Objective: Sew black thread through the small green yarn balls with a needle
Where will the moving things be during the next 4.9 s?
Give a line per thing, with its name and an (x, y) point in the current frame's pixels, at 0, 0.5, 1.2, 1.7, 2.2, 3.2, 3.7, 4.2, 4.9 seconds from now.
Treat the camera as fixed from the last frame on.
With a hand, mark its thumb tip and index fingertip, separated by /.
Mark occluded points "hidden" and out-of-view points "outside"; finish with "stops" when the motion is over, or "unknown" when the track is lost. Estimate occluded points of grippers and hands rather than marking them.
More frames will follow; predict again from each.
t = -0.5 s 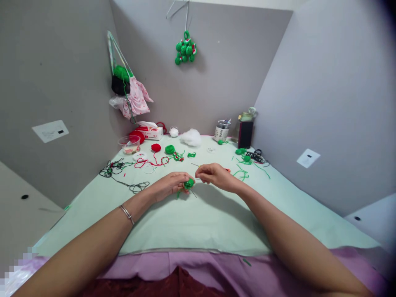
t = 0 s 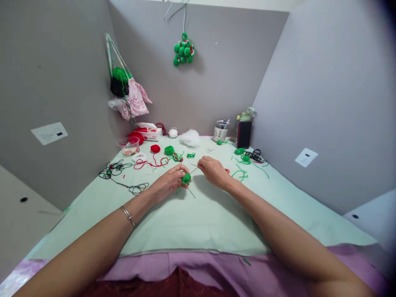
small green yarn ball: (186, 178) (180, 166) (182, 170) (188, 176) (181, 172) (163, 167) (155, 165) stops
sewing needle: (192, 194) (192, 194) (192, 194) (192, 194) (192, 194) (188, 190) hidden hidden (187, 164)
orange thread snips: (227, 171) (211, 168) (199, 165) (194, 172) (198, 168) (216, 173) stops
long black thread: (136, 188) (136, 188) (136, 188) (136, 188) (136, 188) (136, 188) (136, 188) (135, 187) (158, 172)
short black thread piece: (193, 170) (189, 174) (183, 163) (187, 170) (181, 165) (185, 175) (187, 180) stops
left hand: (187, 173)/(188, 174) (179, 163)/(186, 162) (186, 174)/(187, 160) (191, 182)/(194, 165) (185, 175)/(186, 160) (175, 167)/(179, 163) (149, 162)/(147, 163) (137, 167)/(134, 165) (173, 163)/(171, 163)
right hand: (201, 165)/(199, 170) (215, 164)/(212, 164) (203, 162)/(199, 169) (193, 173)/(194, 180) (199, 168)/(200, 175) (197, 192)/(195, 194) (199, 181)/(193, 181) (201, 182)/(194, 184) (193, 170)/(194, 172)

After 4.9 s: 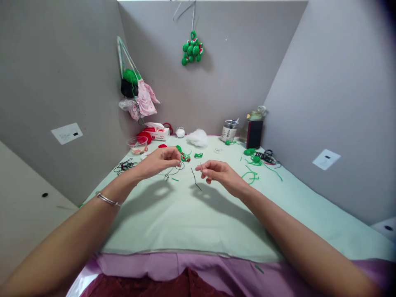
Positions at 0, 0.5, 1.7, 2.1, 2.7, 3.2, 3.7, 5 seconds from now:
sewing needle: (201, 166) (207, 160) (214, 155) (206, 164) (210, 158) (204, 163) (202, 172) hidden
long black thread: (170, 173) (190, 176) (206, 166) (197, 176) (199, 194) (198, 194) (195, 191) (199, 194)
left hand: (182, 163)/(180, 163) (196, 162)/(195, 163) (196, 160)/(198, 171) (184, 152)/(188, 161) (192, 160)/(192, 162) (185, 155)/(187, 160) (201, 170)/(200, 175) (202, 178)/(206, 161)
right hand: (202, 170)/(203, 173) (207, 167)/(206, 169) (216, 160)/(215, 161) (207, 169)/(206, 170) (211, 164)/(211, 165) (205, 169)/(204, 169) (202, 170)/(202, 171) (206, 170)/(199, 170)

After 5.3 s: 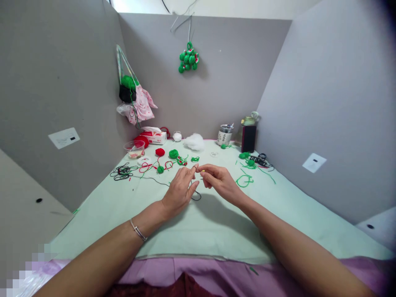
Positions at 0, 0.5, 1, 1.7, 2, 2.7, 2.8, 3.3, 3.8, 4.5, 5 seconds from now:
sewing needle: hidden hidden (197, 171) (196, 172) (196, 171) (195, 172) (199, 167) (198, 171) (209, 156) hidden hidden
long black thread: (196, 196) (196, 197) (196, 197) (196, 196) (195, 196) (193, 193) (192, 194) (189, 188) (199, 179) (194, 166) (208, 168)
left hand: (198, 182)/(202, 164) (198, 184)/(200, 165) (196, 183)/(198, 169) (194, 182)/(199, 169) (192, 180)/(199, 170) (194, 174)/(192, 176) (185, 169)/(183, 172) (193, 175)/(194, 174) (200, 192)/(199, 197) (139, 184)/(133, 186) (121, 177)/(117, 181)
right hand: (202, 173)/(195, 173) (202, 174)/(195, 175) (201, 175)/(197, 177) (199, 174)/(196, 178) (199, 174)/(196, 177) (200, 176)/(197, 177) (205, 171)/(203, 173) (200, 174)/(201, 177) (217, 154)/(219, 156) (247, 140)/(254, 144) (299, 151)/(305, 150)

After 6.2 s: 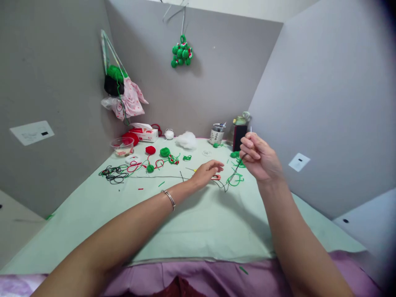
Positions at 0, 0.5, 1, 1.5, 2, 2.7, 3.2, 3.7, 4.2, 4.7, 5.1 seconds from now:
sewing needle: (251, 130) (262, 130) (265, 129) (267, 131) (269, 133) hidden hidden (191, 172) (186, 171) stops
long black thread: (220, 186) (231, 180) (233, 183) (226, 181) (203, 154) (205, 160) (209, 186) (203, 188) (192, 187) (196, 188) (197, 187)
left hand: (217, 170)/(224, 168) (227, 183)/(233, 181) (226, 199)/(234, 197) (219, 195)/(213, 199) (158, 164)/(155, 166) (151, 169)/(147, 175) (157, 174)/(154, 179) (187, 172)/(187, 178) (184, 167)/(185, 169) (187, 179)/(183, 180) (182, 169)/(174, 170)
right hand: (250, 135)/(254, 142) (259, 132)/(265, 140) (260, 132)/(267, 139) (265, 132)/(270, 137) (267, 136)/(268, 136) (273, 145)/(275, 145) (275, 143)/(281, 132) (194, 172)/(196, 175) (186, 180)/(185, 184) (190, 176)/(190, 180) (190, 174)/(191, 177)

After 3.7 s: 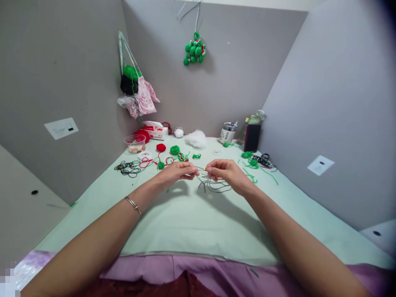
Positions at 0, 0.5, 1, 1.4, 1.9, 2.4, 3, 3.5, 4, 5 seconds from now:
sewing needle: (203, 169) (198, 169) (198, 169) (198, 167) (200, 168) (198, 168) (198, 169) (200, 169) (277, 134) hidden
long black thread: (215, 186) (203, 184) (207, 186) (208, 185) (209, 186) (202, 183) (203, 184) (210, 184) (213, 173) (196, 184)
left hand: (199, 170)/(198, 175) (195, 164)/(196, 166) (198, 176)/(193, 178) (193, 166)/(186, 167) (195, 167)/(194, 174) (197, 177)/(199, 180) (196, 171)/(189, 172) (192, 171)/(191, 173) (159, 146)/(157, 148) (162, 175)/(161, 178)
right hand: (206, 170)/(207, 173) (197, 177)/(196, 181) (201, 174)/(201, 177) (201, 171)/(202, 175) (204, 169)/(204, 173) (202, 174)/(200, 179) (203, 175)/(202, 180) (206, 168)/(204, 170) (273, 138)/(275, 135) (253, 139)/(254, 131)

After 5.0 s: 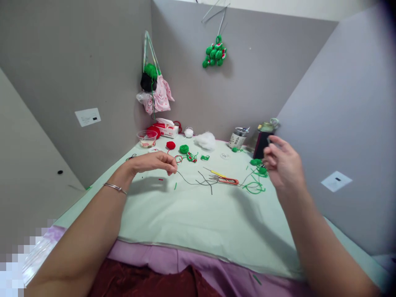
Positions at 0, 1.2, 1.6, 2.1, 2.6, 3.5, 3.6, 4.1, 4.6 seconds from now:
long black thread: (207, 183) (203, 182) (205, 183) (207, 179) (200, 178) (203, 183) (203, 182) (210, 180) (200, 181)
left hand: (175, 171)/(174, 174) (201, 177)/(203, 180) (205, 178)/(197, 176) (198, 169)/(194, 168) (203, 169)/(203, 169) (204, 174)/(196, 174) (202, 170)/(193, 169) (201, 174)/(197, 177) (204, 173)/(205, 175)
right hand: (269, 146)/(271, 138) (206, 175)/(204, 179) (207, 174)/(205, 178) (211, 171)/(210, 175) (202, 180)/(201, 184) (206, 177)/(205, 182) (208, 178)/(206, 184) (216, 169)/(215, 174) (205, 179)/(203, 185)

